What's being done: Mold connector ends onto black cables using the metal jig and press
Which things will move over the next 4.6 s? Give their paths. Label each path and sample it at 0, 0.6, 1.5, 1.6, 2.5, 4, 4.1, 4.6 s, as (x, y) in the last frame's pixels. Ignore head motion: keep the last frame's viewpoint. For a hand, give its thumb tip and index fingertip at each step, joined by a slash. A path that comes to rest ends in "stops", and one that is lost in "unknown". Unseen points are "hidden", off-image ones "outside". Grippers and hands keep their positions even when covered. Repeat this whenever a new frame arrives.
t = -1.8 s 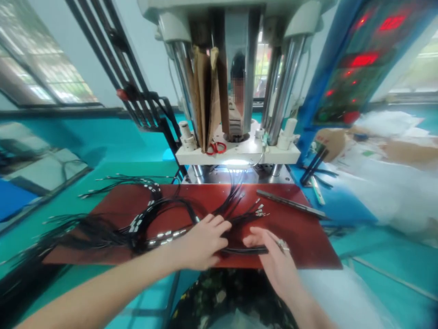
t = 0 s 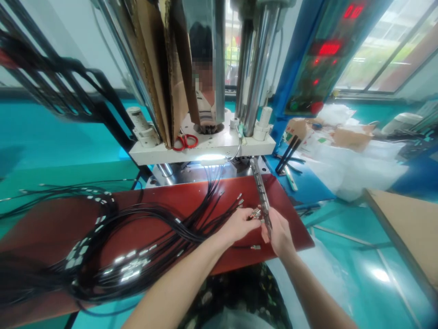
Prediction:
long metal jig bar: (261, 194) (255, 192) (256, 195) (256, 196) (255, 195) (254, 195) (254, 195) (248, 196)
left hand: (260, 222)/(257, 226) (258, 222)/(257, 226) (257, 217)/(250, 220) (257, 217)/(250, 221) (253, 204)/(248, 212) (249, 205)/(247, 209) (249, 206)/(247, 210) (247, 203)/(247, 207)
right hand: (270, 208)/(262, 215) (262, 209)/(254, 209) (264, 210)/(258, 204) (264, 210)/(257, 204) (262, 210)/(256, 204) (262, 211)/(257, 204) (262, 211)/(256, 204) (256, 215)/(252, 205)

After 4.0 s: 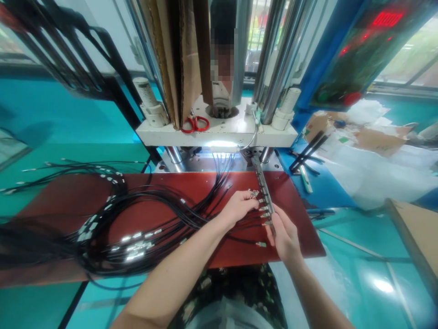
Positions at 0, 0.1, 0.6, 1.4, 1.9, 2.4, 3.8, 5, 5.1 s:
long metal jig bar: (266, 194) (265, 193) (258, 193) stops
left hand: (259, 203)/(256, 207) (258, 204)/(256, 208) (257, 201)/(256, 206) (250, 194)/(245, 201) (250, 194)/(247, 202) (243, 185)/(246, 195) (257, 255)/(258, 251) (247, 179)/(245, 184) (247, 179)/(245, 185)

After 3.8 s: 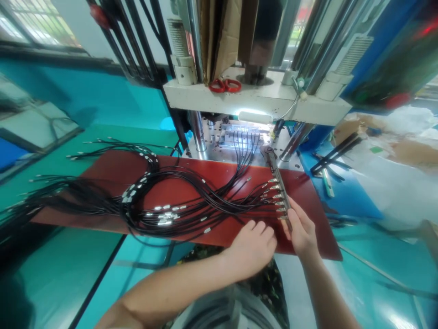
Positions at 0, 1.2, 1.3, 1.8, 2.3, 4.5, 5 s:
black cable bundle with molded ends: (226, 187) (226, 187) (226, 187) (226, 187) (226, 187) (243, 165) (242, 161)
left hand: (271, 244)/(271, 241) (268, 172)/(265, 177) (268, 172)/(265, 178) (270, 177)/(262, 178) (267, 178)/(263, 178) (243, 159)/(241, 151) (248, 151)/(245, 148)

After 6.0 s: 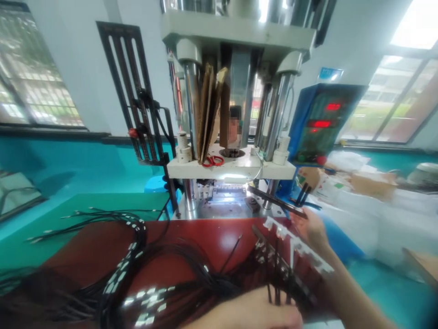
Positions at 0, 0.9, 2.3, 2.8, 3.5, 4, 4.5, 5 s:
second long metal jig bar: (277, 202) (312, 273) stops
black cable bundle with molded ends: (281, 297) (290, 283) (299, 271) (297, 247) (273, 238) (270, 244) (276, 249) (279, 249)
white plastic molding runner: (298, 245) (305, 237) hidden hidden hidden hidden hidden hidden
single black cable: hidden hidden hidden (239, 225) (260, 216) (253, 223) (254, 230) (255, 229)
left hand: (302, 308)/outside (307, 288)/(300, 308) (303, 274)/(297, 292) (255, 231)/(264, 241) unknown
right hand: (301, 208)/(300, 208) (337, 254)/(329, 240) (282, 257)/(280, 255) (284, 237)/(282, 240) (266, 228)/(267, 230) (258, 234)/(263, 238) (259, 239)/(263, 244) (261, 240)/(264, 243)

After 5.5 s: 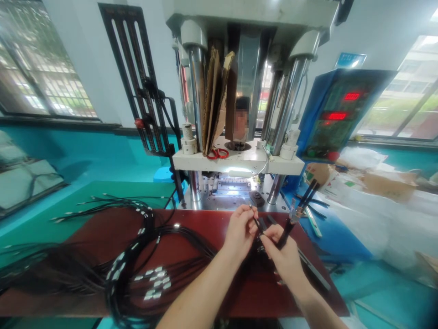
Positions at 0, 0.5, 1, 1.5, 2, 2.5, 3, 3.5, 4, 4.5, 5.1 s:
long metal jig bar: (301, 281) (301, 281) (301, 281) (301, 281) (301, 281) (301, 281) (301, 281) (301, 281) (301, 281) (301, 281) (273, 250)
black cable bundle with molded ends: (282, 244) (285, 244) (286, 243) (288, 241) (291, 244) (291, 242) (290, 242) (290, 243) (296, 272) (266, 270) (266, 270)
single black cable: (258, 224) (263, 219) (264, 221) (270, 217) (275, 218) (274, 219) (271, 219) (269, 217) (222, 222) (247, 243) (237, 254)
left hand: (256, 212)/(251, 213) (260, 208)/(263, 202) (263, 209)/(262, 210) (272, 210)/(271, 205) (275, 207)/(277, 205) (274, 207)/(273, 207) (271, 207)/(271, 206) (268, 201)/(264, 201) (241, 199)/(238, 200) (254, 231)/(254, 230) (253, 218)/(250, 223)
right hand: (263, 236)/(266, 240) (267, 232)/(270, 237) (267, 234)/(271, 239) (271, 230)/(272, 235) (277, 230)/(274, 234) (276, 229)/(274, 234) (274, 229)/(273, 235) (279, 226)/(276, 229) (300, 262)/(293, 265) (304, 260)/(296, 261) (268, 239)/(271, 237)

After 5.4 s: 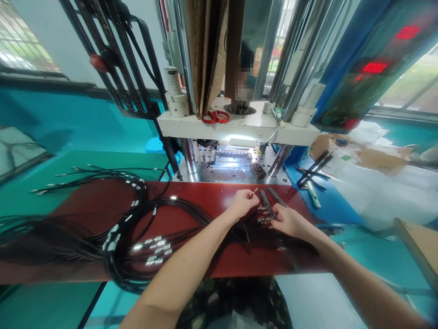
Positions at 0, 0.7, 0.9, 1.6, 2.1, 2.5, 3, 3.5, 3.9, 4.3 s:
long metal jig bar: (277, 227) (282, 228) (283, 229) (285, 230) (286, 226) (283, 231) (283, 228) (273, 211) (272, 207) (270, 202)
single black cable: (245, 224) (256, 226) (255, 226) (255, 226) (246, 204) (247, 221) (246, 222) (246, 228) (250, 225) (250, 220)
left hand: (260, 199)/(257, 201) (263, 203)/(266, 205) (264, 202)/(265, 205) (266, 201)/(263, 205) (258, 183)/(256, 188) (259, 199)/(255, 202) (257, 202)/(253, 205) (250, 198)/(246, 202) (248, 197)/(247, 201) (248, 192)/(247, 196)
right hand: (274, 220)/(275, 218) (274, 222)/(273, 218) (275, 223)/(273, 218) (274, 222)/(273, 218) (290, 258)/(290, 265) (290, 270)/(292, 277) (296, 263)/(293, 255) (279, 226)/(276, 224) (280, 224)/(271, 212) (282, 224)/(271, 209)

